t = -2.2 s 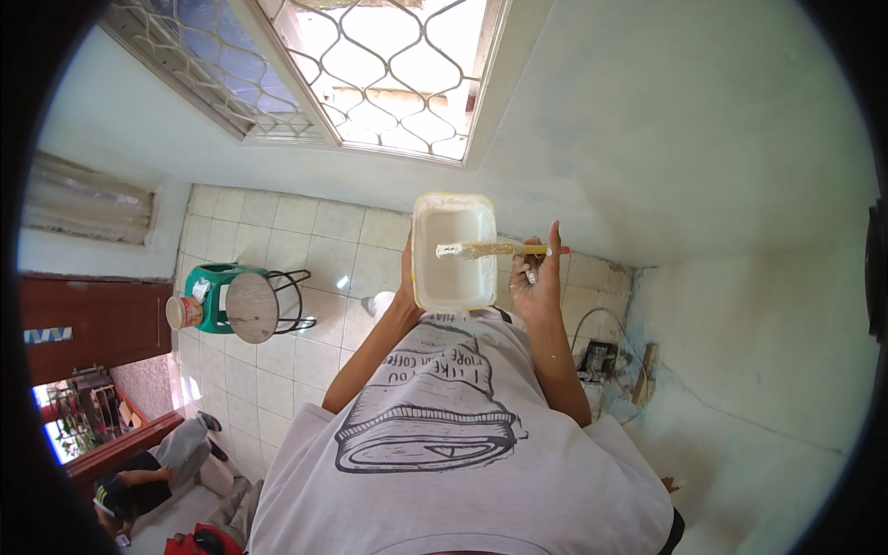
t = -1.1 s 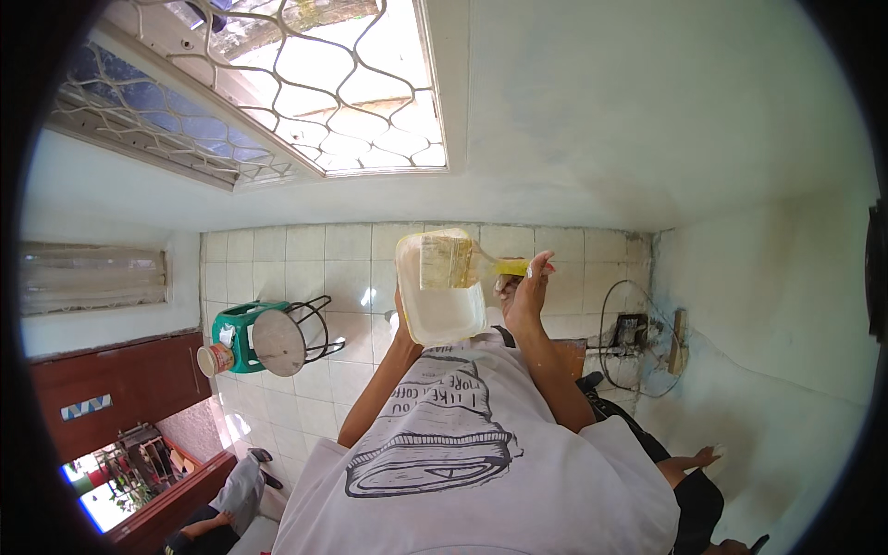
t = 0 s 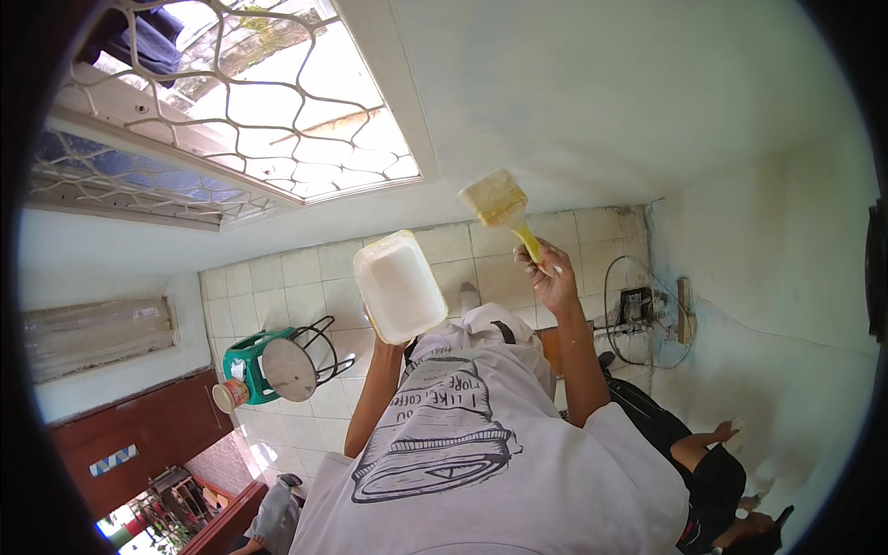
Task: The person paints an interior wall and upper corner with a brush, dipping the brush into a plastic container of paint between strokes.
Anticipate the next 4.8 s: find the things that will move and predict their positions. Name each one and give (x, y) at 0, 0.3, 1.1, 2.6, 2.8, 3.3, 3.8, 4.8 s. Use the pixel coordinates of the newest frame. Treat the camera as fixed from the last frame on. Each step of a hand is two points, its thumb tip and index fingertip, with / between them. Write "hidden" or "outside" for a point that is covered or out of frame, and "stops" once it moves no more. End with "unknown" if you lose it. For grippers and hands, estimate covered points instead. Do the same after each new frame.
rectangular plastic paint container: (400, 287) (407, 294) (385, 299) (372, 316) (373, 313) (389, 285) (371, 301) hidden
wide yellow-handled paintbrush: (508, 215) (533, 211) (535, 163) (505, 214) (503, 212) (542, 138) (509, 191) (567, 89)
left hand: (379, 278)/(403, 259) (386, 286)/(410, 269) (365, 306)/(386, 285) (347, 310)/(365, 288) (347, 308)/(364, 286) (369, 280)/(394, 258) (345, 294)/(365, 272) unknown
right hand: (545, 245)/(525, 241) (537, 231)/(531, 236) (536, 184)/(528, 190) (506, 218)/(502, 227) (503, 217)/(498, 226) (548, 157)/(536, 175) (508, 199)/(507, 211) (581, 113)/(559, 139)

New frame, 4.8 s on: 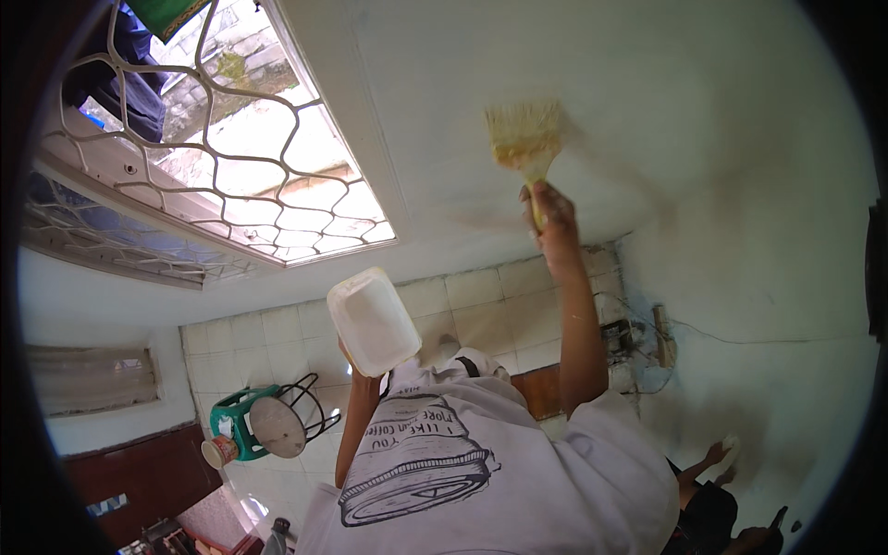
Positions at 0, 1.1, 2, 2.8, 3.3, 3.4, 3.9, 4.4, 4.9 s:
rectangular plastic paint container: hidden (373, 341) (355, 363) (362, 327) (366, 332) stops
wide yellow-handled paintbrush: (530, 157) (524, 180) (485, 238) (493, 240) (550, 129) (548, 130) (505, 186) (481, 209) (507, 129)
right hand: (544, 180)/(524, 204) (531, 201)/(518, 226) (484, 246)/(482, 263) (494, 250)/(491, 266) (564, 153)/(545, 181) (557, 160)/(534, 188) (511, 192)/(498, 209) (480, 224)/(474, 239) (511, 164)/(487, 183)

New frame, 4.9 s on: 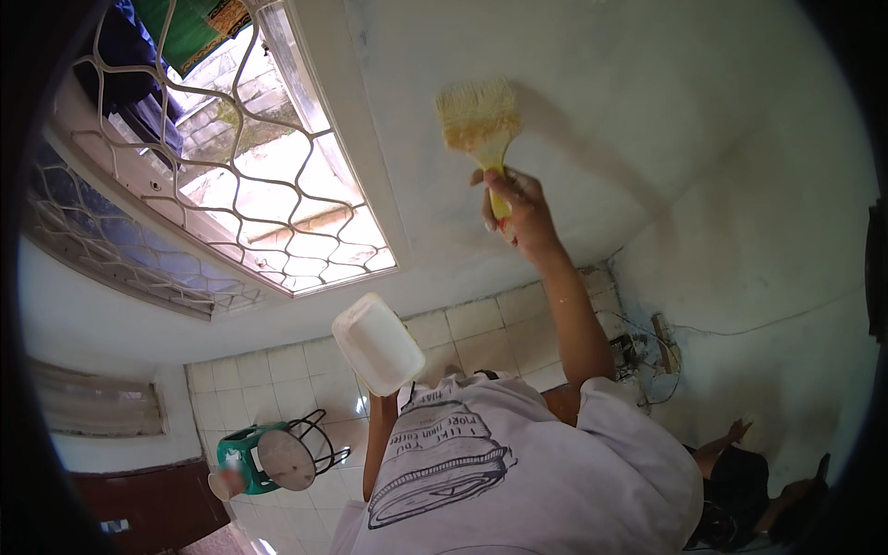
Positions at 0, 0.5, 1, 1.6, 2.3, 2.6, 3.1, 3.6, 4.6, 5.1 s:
rectangular plastic paint container: (377, 344) (369, 349) (378, 346) (384, 346) (394, 354) (390, 367) (394, 349) (376, 361) (324, 440) (319, 453)
wide yellow-handled paintbrush: (486, 143) (476, 199) (468, 248) (474, 185) (485, 179) (475, 260) (488, 182) (505, 159) (380, 380) (297, 478)
left hand: (366, 341)/(376, 319) (356, 349)/(370, 322) (359, 340)/(381, 315) (365, 338)/(387, 314) (366, 352)/(389, 329) (365, 358)/(387, 334) (371, 341)/(394, 316) (357, 357)/(381, 331) (299, 426)/(325, 405) (288, 456)/(302, 431)
right hand: (491, 171)/(474, 191) (478, 205)/(468, 219) (469, 257)/(458, 268) (479, 207)/(460, 213) (489, 203)/(476, 218) (474, 264)/(468, 277) (490, 206)/(481, 221) (513, 173)/(509, 191) (391, 413)/(389, 400) (341, 532)/(341, 506)

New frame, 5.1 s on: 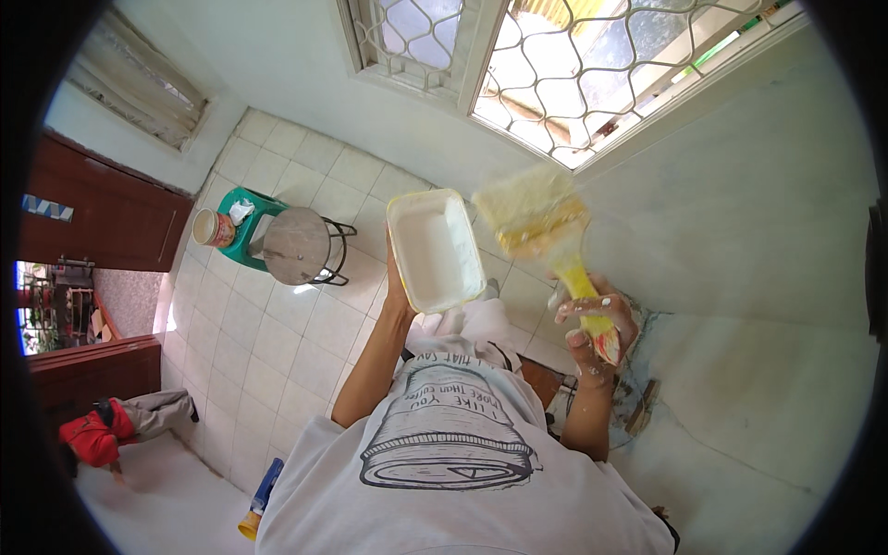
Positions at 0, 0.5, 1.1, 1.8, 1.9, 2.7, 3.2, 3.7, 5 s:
rectangular plastic paint container: (436, 251) (471, 277) (496, 305) (513, 303) (510, 303) (508, 306) (544, 280) (599, 249) (562, 202)
wide yellow-handled paintbrush: (554, 244) (518, 303) (527, 317) (555, 326) (541, 324) (545, 327) (597, 293) (667, 262) (733, 176)
left hand: (397, 231)/(434, 219) (430, 234)/(485, 239) (465, 250)/(519, 260) (492, 253)/(534, 270) (487, 255)/(527, 271) (489, 258)/(526, 272) (534, 239)/(562, 254) (594, 220)/(611, 228) (543, 176)/(564, 180)
right hand: (570, 334)/(569, 306) (551, 288)/(546, 294) (546, 307)/(546, 311) (570, 323)/(566, 326) (552, 317)/(552, 318) (561, 323)/(555, 324) (610, 294)/(601, 295) (693, 277)/(674, 270) (729, 197)/(715, 189)

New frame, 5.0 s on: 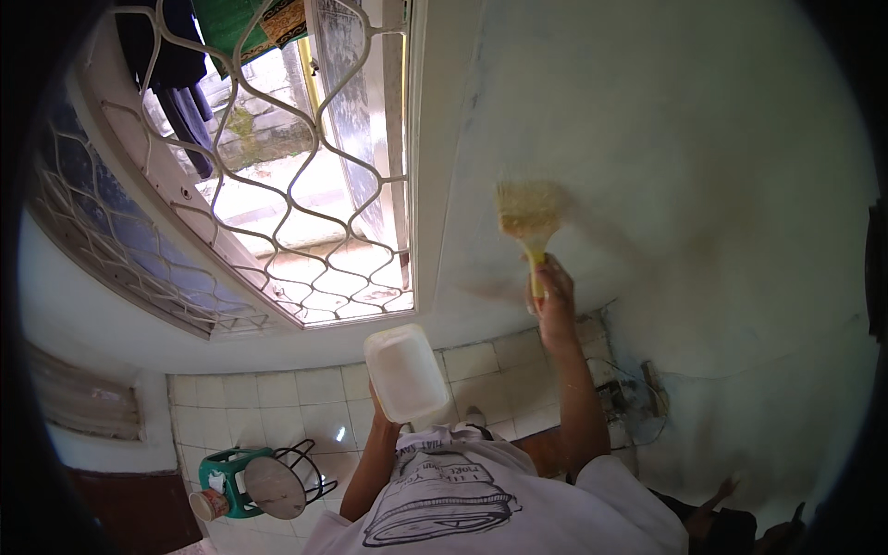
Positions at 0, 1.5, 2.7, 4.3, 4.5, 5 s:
rectangular plastic paint container: (407, 373) (375, 398) hidden hidden hidden hidden
wide yellow-handled paintbrush: (531, 230) (530, 208) (502, 231) (480, 325) (494, 293) (576, 160)
left hand: (375, 366)/(395, 351) (343, 388)/(366, 370) unknown
right hand: (540, 263)/(521, 263) (547, 233)/(529, 243) (508, 269)/(487, 272) (478, 331)/(477, 340) (497, 301)/(494, 312) (586, 198)/(573, 201)

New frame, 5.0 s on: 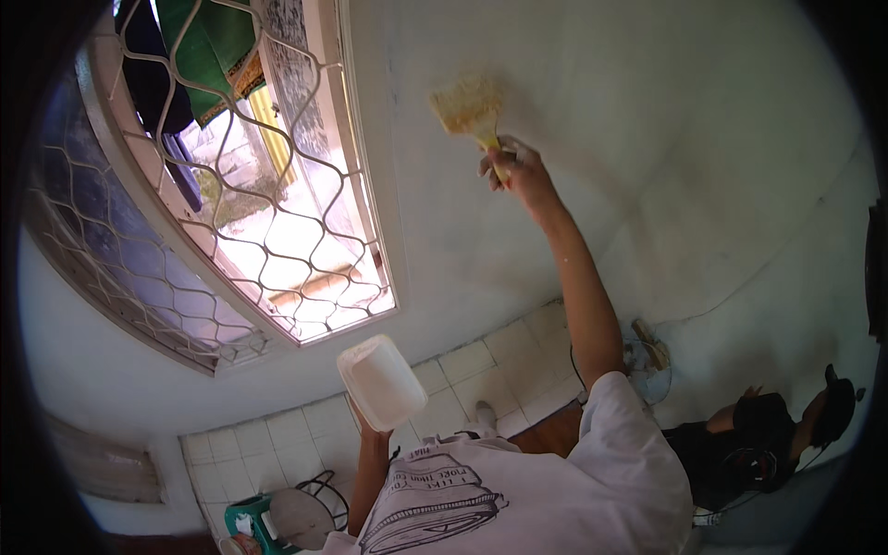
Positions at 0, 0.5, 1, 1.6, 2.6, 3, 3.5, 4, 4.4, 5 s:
wide yellow-handled paintbrush: (479, 123) (477, 248) (471, 111) (452, 182) (448, 166) (453, 253) outside (436, 259) (430, 321) (438, 325)
right hand: (492, 147)/(487, 156) (486, 259)/(496, 248) (497, 114)/(494, 108) (452, 209)/(462, 197) (453, 202)/(456, 195) (460, 264)/(468, 253) outside (439, 289)/(437, 271) (434, 341)/(432, 324) (438, 340)/(440, 324)

